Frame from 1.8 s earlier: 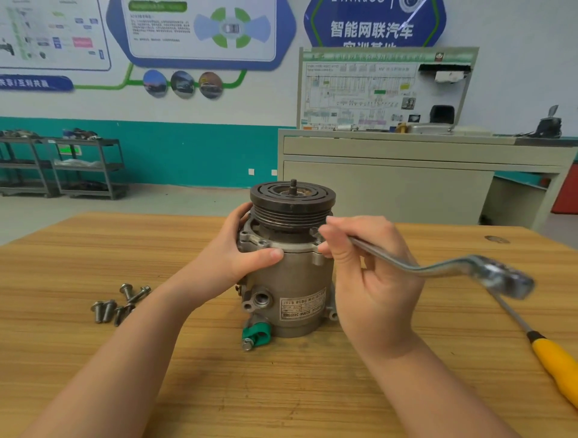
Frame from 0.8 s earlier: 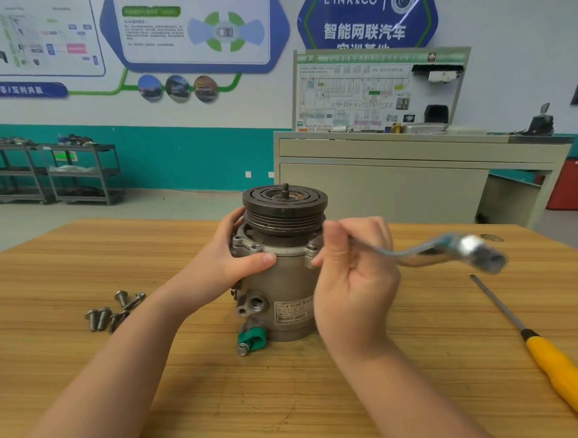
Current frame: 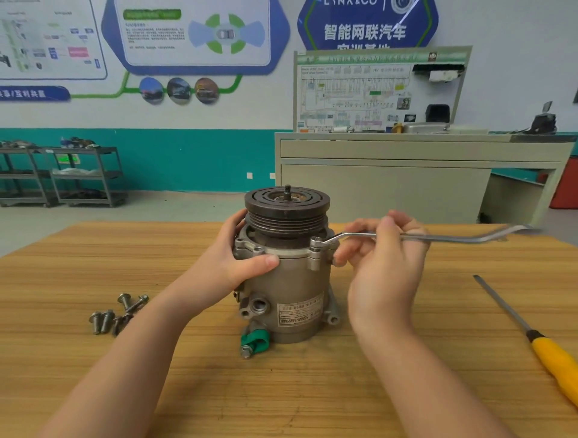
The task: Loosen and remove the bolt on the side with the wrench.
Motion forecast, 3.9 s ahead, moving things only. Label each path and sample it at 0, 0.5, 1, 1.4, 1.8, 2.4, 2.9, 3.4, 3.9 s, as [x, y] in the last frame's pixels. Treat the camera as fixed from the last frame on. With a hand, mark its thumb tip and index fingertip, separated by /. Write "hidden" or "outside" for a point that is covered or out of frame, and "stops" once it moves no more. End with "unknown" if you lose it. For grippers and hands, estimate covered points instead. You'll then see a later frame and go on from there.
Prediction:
silver offset ring wrench: [411, 238] [406, 208] [391, 270] [418, 209] [363, 248] [413, 230] [358, 264] [407, 206] [317, 270]
right hand: [387, 218]/[387, 217] [380, 187]/[377, 197] [354, 224]/[340, 233] [405, 183]/[398, 192] [328, 225]/[323, 228] [407, 202]/[393, 211] [331, 233]/[315, 234] [404, 192]/[391, 197] [294, 249]/[308, 239]

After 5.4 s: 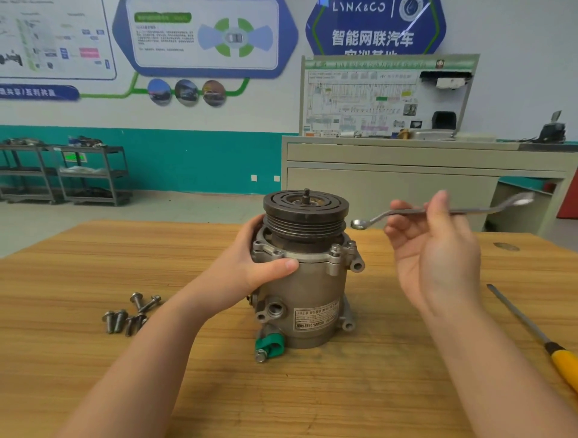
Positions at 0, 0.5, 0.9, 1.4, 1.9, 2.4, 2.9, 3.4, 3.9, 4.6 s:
silver offset ring wrench: [438, 211] [402, 264] [393, 271] [445, 216] [387, 275] [415, 222] [413, 256] [397, 224] [409, 260] [455, 218]
right hand: [438, 192]/[423, 201] [370, 231]/[359, 230] [367, 236]/[345, 238] [437, 193]/[422, 202] [355, 241]/[343, 239] [415, 205]/[403, 209] [364, 231]/[350, 232] [399, 209]/[388, 213] [358, 232]/[356, 232] [437, 195]/[429, 206]

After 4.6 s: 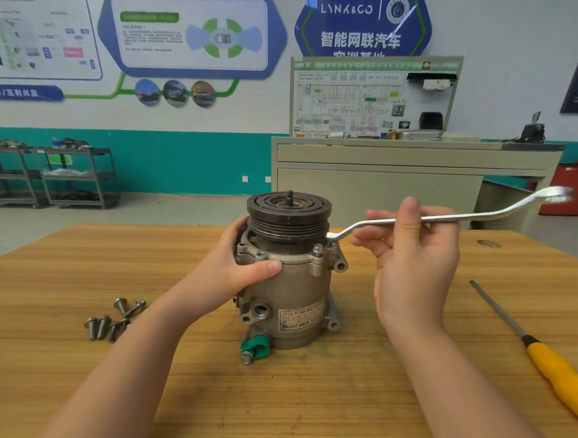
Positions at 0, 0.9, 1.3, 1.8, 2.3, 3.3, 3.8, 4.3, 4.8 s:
silver offset ring wrench: [432, 219] [411, 274] [439, 240] [408, 252] [424, 256] [411, 254] [364, 277] [389, 222] [414, 254]
steel housing bolt: [318, 249] [318, 249] [318, 249] [325, 248] stops
left hand: [284, 266]/[261, 211] [285, 269]/[262, 212] [284, 266]/[261, 210] [288, 271]/[245, 205] [289, 270]/[245, 202] [289, 270]/[248, 203] [289, 270]/[251, 204] [292, 271]/[253, 205] [287, 272]/[248, 206]
right hand: [414, 196]/[407, 207] [398, 208]/[369, 250] [390, 201]/[387, 219] [342, 214]/[373, 254] [359, 228]/[372, 241] [358, 205]/[354, 254] [329, 212]/[337, 263] [369, 191]/[360, 215] [355, 205]/[368, 253]

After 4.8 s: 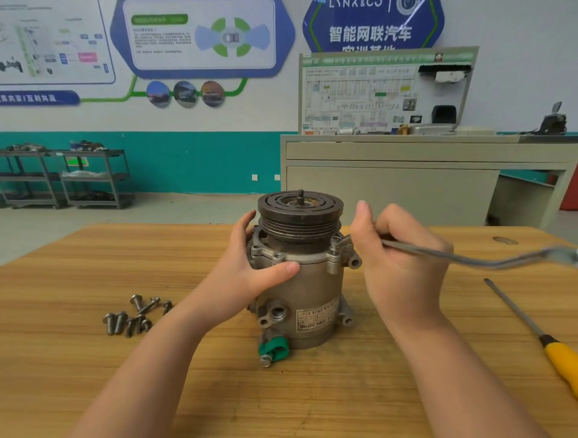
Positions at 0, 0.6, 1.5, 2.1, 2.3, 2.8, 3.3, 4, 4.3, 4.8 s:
silver offset ring wrench: [424, 251] [420, 226] [399, 264] [384, 260] [430, 222] [430, 234] [436, 226] [360, 279] [427, 239] [427, 236]
right hand: [364, 202]/[377, 250] [378, 194]/[377, 223] [353, 211]/[370, 254] [340, 217]/[357, 256] [369, 196]/[379, 224] [363, 202]/[381, 244] [371, 203]/[379, 229] [332, 219]/[350, 255] [373, 208]/[378, 232] [369, 199]/[375, 246]

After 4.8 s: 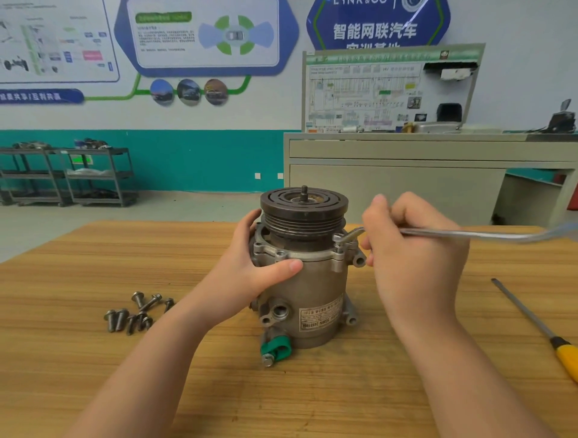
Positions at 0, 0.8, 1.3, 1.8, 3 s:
silver offset ring wrench: [435, 233] [400, 248] [409, 234] [422, 232] [347, 272]
metal compressor with pulley: [303, 269] [299, 268] [294, 267] [297, 266] [291, 266]
steel housing bolt: [339, 241] [329, 247] [311, 243] [310, 244] hidden
left hand: [302, 265]/[265, 202] [293, 264]/[265, 195] [322, 264]/[301, 244] [321, 247]/[315, 242] [314, 256]/[275, 207]
right hand: [375, 195]/[381, 244] [339, 214]/[367, 252] [344, 209]/[360, 232] [356, 199]/[368, 221] [307, 211]/[328, 243]

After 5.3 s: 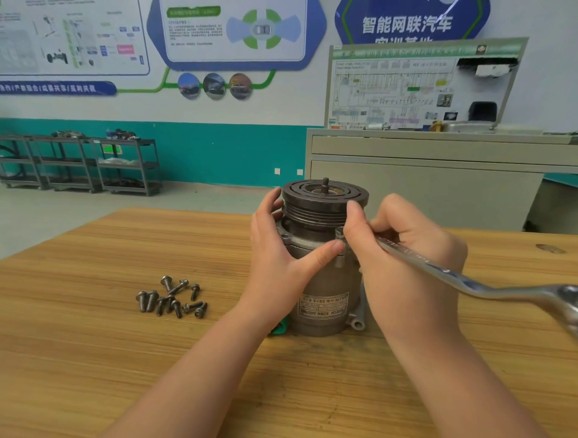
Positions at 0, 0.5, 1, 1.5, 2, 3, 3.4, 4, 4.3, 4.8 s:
silver offset ring wrench: [420, 264] [403, 258] [434, 225] [439, 224] [460, 230] [452, 235] [418, 239] [372, 246] [425, 223] [468, 210]
left hand: [344, 245]/[283, 188] [347, 250]/[287, 189] [340, 243]/[316, 241] [345, 241]/[341, 242] [353, 249]/[341, 241] [350, 244]/[346, 240] [350, 242]/[345, 239] [360, 234]/[356, 232] [353, 247]/[349, 241] [352, 245]/[342, 244]
right hand: [345, 203]/[370, 244] [348, 204]/[364, 245] [372, 212]/[383, 220] [375, 201]/[395, 218] [383, 191]/[401, 233] [388, 196]/[401, 236] unknown

